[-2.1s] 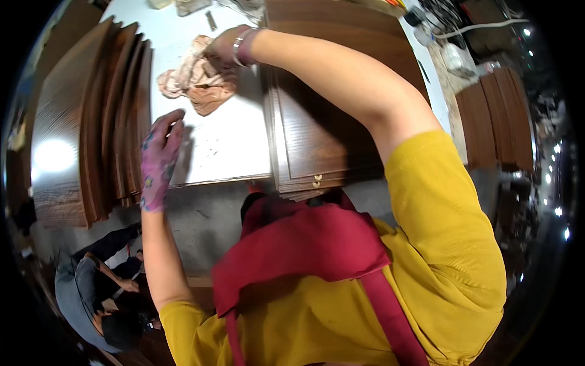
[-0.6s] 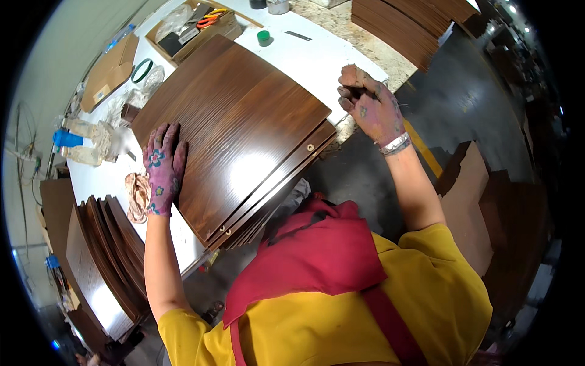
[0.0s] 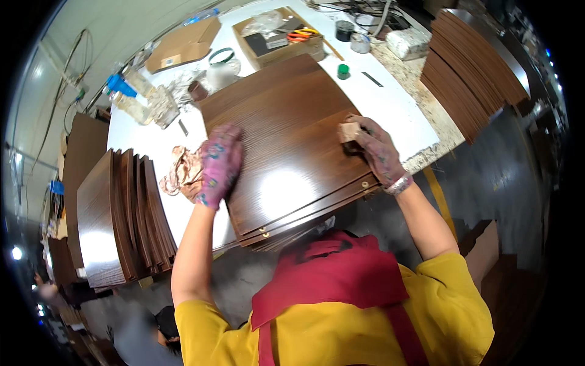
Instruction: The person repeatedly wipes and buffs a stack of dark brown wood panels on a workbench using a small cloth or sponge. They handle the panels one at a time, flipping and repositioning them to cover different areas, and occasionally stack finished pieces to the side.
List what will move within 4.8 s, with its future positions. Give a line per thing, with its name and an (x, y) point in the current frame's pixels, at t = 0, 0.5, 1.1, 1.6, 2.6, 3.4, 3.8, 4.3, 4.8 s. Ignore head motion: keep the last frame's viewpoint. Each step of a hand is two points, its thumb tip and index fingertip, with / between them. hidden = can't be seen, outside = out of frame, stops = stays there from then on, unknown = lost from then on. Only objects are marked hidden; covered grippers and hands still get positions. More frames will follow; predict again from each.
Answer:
stained beige rag: (183, 172) (183, 172) (183, 172) (183, 172) (183, 172) (183, 172) (198, 176) (237, 173) (221, 213)
small tan sanding pad: (348, 133) (360, 127) (346, 142) (248, 237) (281, 217) (406, 124) (324, 117) (308, 116) (305, 117)
left hand: (240, 144)/(240, 132) (173, 218)/(177, 207) (249, 160)/(252, 141) (261, 155)/(263, 135) (258, 156)/(260, 135) (250, 159)/(256, 138) (198, 159)/(188, 140) (230, 187)/(226, 165) (210, 231)/(217, 207)
right hand: (360, 134)/(348, 120) (368, 128)/(361, 114) (349, 143)/(347, 126) (253, 243)/(251, 234) (289, 218)/(291, 215) (410, 126)/(411, 117) (332, 116)/(327, 105) (312, 115)/(310, 104) (308, 116)/(305, 108)

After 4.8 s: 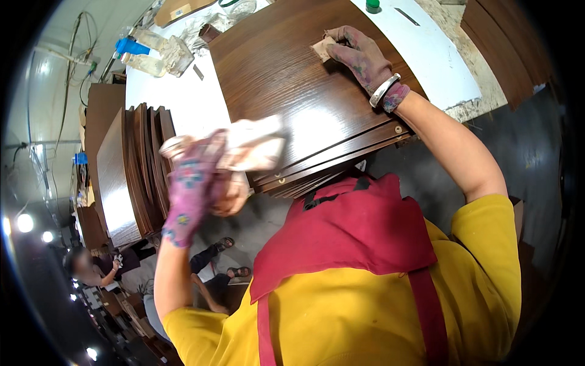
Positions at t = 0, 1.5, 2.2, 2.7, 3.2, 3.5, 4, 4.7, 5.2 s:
stained beige rag: (230, 160) (202, 117) stops
small tan sanding pad: (323, 48) (201, 37) hidden hidden outside (369, 1) (388, 30) (396, 1) (388, 46)
dark brown wood panel: (297, 84) (297, 84) (297, 84) (297, 84) (297, 84) (308, 82) (326, 73) (331, 62) (318, 80)
left hand: (221, 180)/(225, 153) (275, 84)/(269, 63) (263, 87)/(259, 60) (263, 91)/(259, 63) (258, 91)/(255, 63) (230, 97)/(212, 79) (232, 122)/(230, 121) (262, 128)/(249, 118) (293, 166)/(267, 138)
right hand: (325, 47)/(322, 38) (211, 39)/(214, 35) outside outside outside outside (401, 39)/(389, 35) outside (393, 46)/(380, 33)

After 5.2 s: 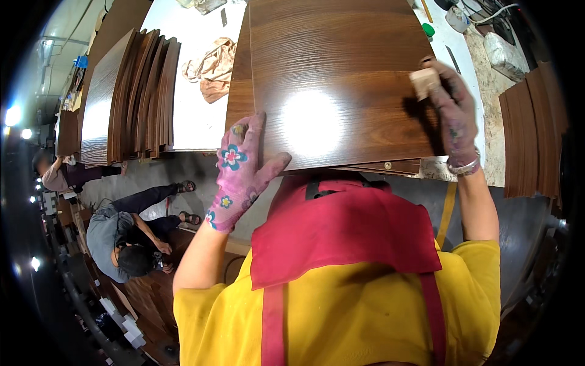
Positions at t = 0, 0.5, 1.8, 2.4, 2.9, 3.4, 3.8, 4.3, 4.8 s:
small tan sanding pad: (424, 82) (410, 91) (434, 88) (252, 23) (110, 89) (99, 117) (275, 23) (334, 15) outside
dark brown wood panel: (338, 78) (338, 76) (340, 77) (136, 76) (100, 111) (127, 85) (108, 102) (104, 85) (104, 85)
left hand: (274, 149)/(261, 111) (263, 178)/(278, 157) (245, 158)/(258, 158) (101, 162)/(112, 139) (84, 151)/(87, 146) (92, 134)/(93, 122) (83, 97)/(77, 83) (260, 44)/(267, 24) (279, 48)/(279, 26)
right hand: (430, 86)/(424, 66) (421, 92)/(410, 73) (448, 88)/(434, 78) (259, 15)/(252, 6) (105, 87)/(110, 77) (98, 114)/(101, 107) (280, 23)/(266, 19) (344, 26)/(338, 12) outside

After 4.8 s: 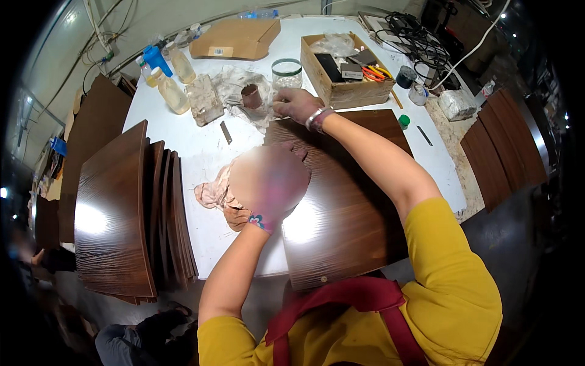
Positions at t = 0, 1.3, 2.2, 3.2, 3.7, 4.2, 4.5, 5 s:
small tan sanding pad: (277, 107) hidden (390, 122) (446, 243) (434, 249) (292, 276) (349, 276) (307, 229)
left hand: (304, 174)/(302, 152) (292, 170)/(290, 148) (284, 171)/(285, 149) (294, 163)/(297, 145) (297, 161)/(299, 143) (301, 160)/(303, 143) (304, 167)/(305, 149) (373, 254)/(373, 227)
right hand: (277, 108)/(277, 104) (377, 99)/(377, 101) (393, 121)/(393, 117) (444, 246)/(450, 236) (431, 246)/(439, 241) (291, 280)/(295, 275) (340, 278)/(348, 260) (287, 284)/(272, 276)

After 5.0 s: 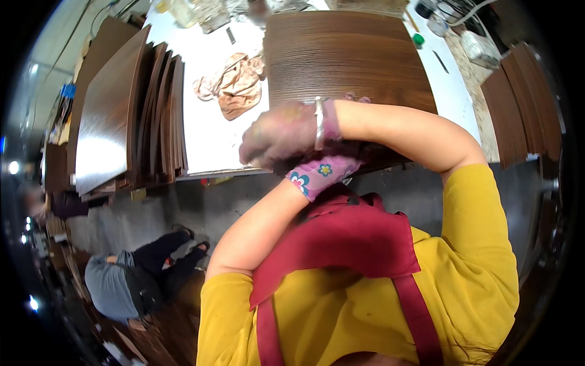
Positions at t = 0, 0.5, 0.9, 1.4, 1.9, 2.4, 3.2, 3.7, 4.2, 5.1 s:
stained beige rag: (234, 85) (234, 85) (234, 85) (234, 85) (234, 85) (382, 105) (259, 61) (265, 71) stops
small tan sanding pad: (293, 106) (262, 72) (245, 55) outside (381, 51) (379, 40) (433, 63) (385, 115) (473, 123) (394, 81)
dark brown wood panel: (346, 82) (346, 82) (346, 82) (346, 82) (346, 82) (346, 82) (346, 82) (338, 88) outside (301, 35)
left hand: (371, 150)/(371, 117) (373, 149)/(363, 116) (373, 152)/(370, 114) (370, 155)/(370, 116) (244, 86)/(225, 74) (336, 125)/(336, 84) (208, 77)/(203, 63) (308, 16)/(299, 13) unknown
right hand: (266, 166)/(253, 159) (263, 146)/(249, 151) (260, 52)/(244, 56) outside (399, 41)/(375, 36) (385, 56)/(388, 38) (433, 63)/(426, 51) (387, 117)/(391, 103) (489, 125)/(478, 113) (404, 79)/(389, 64)

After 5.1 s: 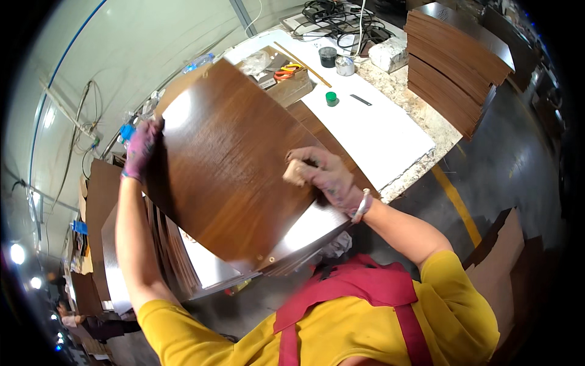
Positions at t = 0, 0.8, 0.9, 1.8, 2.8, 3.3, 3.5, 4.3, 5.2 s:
stained beige rag: (204, 216) (204, 216) (201, 230) (258, 109) (182, 213) stops
small tan sanding pad: (296, 172) (286, 174) (285, 178) (290, 177) (328, 125) (385, 112) (365, 137) (258, 120) (241, 128)
dark brown wood panel: (233, 163) (260, 197) (264, 198) (264, 198) (236, 145) (301, 181) (299, 179) (268, 180) (268, 180)
left hand: (156, 124)/(154, 126) (199, 231)/(193, 221) (204, 232)/(196, 225) (265, 130)/(265, 117) (161, 103)/(164, 108) (285, 257)/(285, 252) (316, 251)/(314, 241) (283, 180)/(279, 156) (280, 180)/(273, 155)
right hand: (299, 167)/(290, 159) (286, 171)/(283, 164) (285, 173)/(281, 168) (291, 175)/(287, 165) (336, 120)/(326, 121) (394, 105)/(383, 104) (374, 124)/(375, 137) (255, 119)/(256, 112) (241, 131)/(242, 128)

